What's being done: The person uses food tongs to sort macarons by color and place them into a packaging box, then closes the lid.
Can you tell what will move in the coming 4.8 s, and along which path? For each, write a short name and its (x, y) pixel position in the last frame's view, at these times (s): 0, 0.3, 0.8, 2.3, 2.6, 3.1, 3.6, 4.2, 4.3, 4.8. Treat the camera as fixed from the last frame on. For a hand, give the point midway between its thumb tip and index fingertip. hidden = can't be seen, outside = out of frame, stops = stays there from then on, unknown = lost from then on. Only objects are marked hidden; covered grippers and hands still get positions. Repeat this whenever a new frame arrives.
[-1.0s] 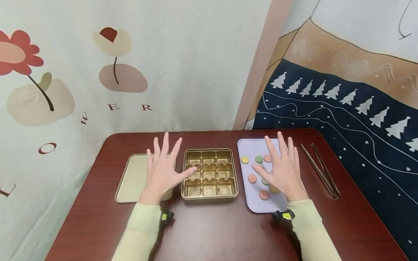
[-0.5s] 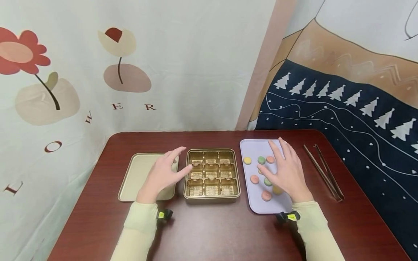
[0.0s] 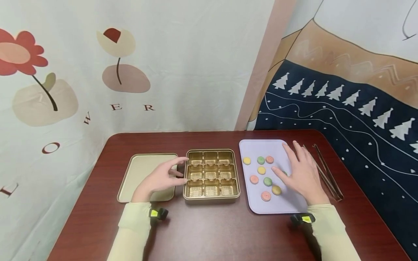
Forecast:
metal food tongs: (327, 173) (327, 173) (327, 173) (318, 161) (319, 160) (320, 159) (317, 162) (313, 168) (311, 170) (304, 180)
right hand: (274, 156) (288, 159) (307, 166) (316, 164) (317, 168) (320, 166) (317, 167) (312, 177) (310, 178) (305, 186)

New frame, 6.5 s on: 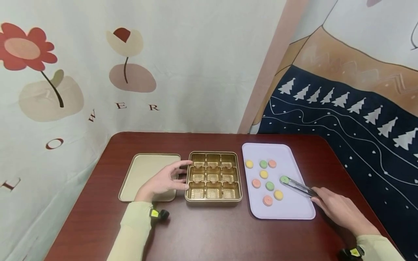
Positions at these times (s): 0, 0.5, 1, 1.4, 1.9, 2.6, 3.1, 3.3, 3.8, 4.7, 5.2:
metal food tongs: (306, 190) (308, 183) (307, 177) (293, 172) (264, 170) (234, 181) (222, 186) (222, 187) (222, 186) (236, 178) (256, 175)
green macaron: (285, 180) (288, 171) (285, 165) (268, 162) (242, 164) (212, 180) (198, 188) (198, 189) (199, 194) stops
right hand: (306, 196) (309, 189) (307, 183) (290, 178) (264, 174) (235, 183) (222, 186) (222, 187) (222, 185) (238, 178) (257, 179)

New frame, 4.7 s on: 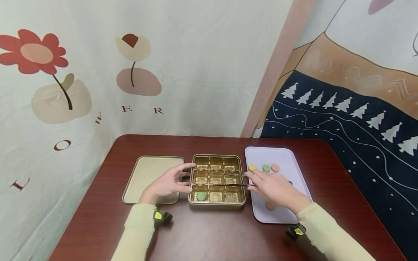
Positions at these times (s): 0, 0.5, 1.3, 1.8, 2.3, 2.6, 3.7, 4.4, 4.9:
metal food tongs: (239, 181) (259, 178) (278, 177) (284, 176) (286, 174) (286, 175) (285, 178) (287, 173) (290, 166)
green macaron: (266, 168) (266, 168) (266, 168) (266, 168) (266, 168) (266, 168) (265, 169) (266, 163) (269, 155)
right hand: (241, 181) (260, 182) (277, 182) (283, 181) (285, 180) (286, 181) (284, 184) (286, 179) (289, 171)

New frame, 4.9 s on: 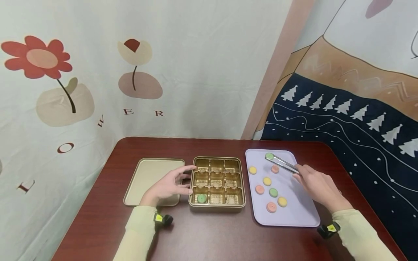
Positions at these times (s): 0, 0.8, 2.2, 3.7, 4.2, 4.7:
metal food tongs: (291, 167) (264, 167) (225, 176) (259, 176) (275, 181) (291, 190)
green macaron: (270, 157) (243, 158) (203, 183) stops
right hand: (289, 173) (263, 172) (225, 178) (258, 179) (276, 185) (291, 195)

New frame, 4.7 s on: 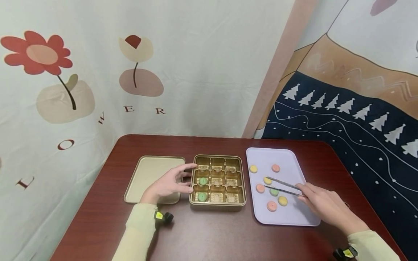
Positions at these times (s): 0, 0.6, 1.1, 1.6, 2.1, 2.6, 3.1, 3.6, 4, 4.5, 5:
metal food tongs: (292, 189) (299, 196) (298, 196) (298, 197) (297, 196) (297, 195) (300, 186) (294, 179) (273, 171) (247, 163) (230, 159)
green macaron: (274, 191) (274, 191) (274, 191) (274, 192) (274, 190) (273, 189) (276, 178) (270, 171) (250, 166) (225, 161) (208, 157)
right hand: (292, 194) (300, 202) (300, 203) (299, 202) (299, 202) (298, 201) (301, 192) (294, 184) (273, 175) (247, 166) (230, 162)

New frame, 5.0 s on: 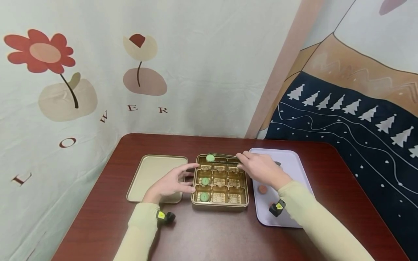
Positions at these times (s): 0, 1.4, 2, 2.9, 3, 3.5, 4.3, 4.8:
metal food tongs: (233, 159) (256, 164) (276, 172) (292, 185) stops
green macaron: (210, 157) (204, 168) stops
right hand: (232, 162) (255, 168) (274, 177) (292, 189) stops

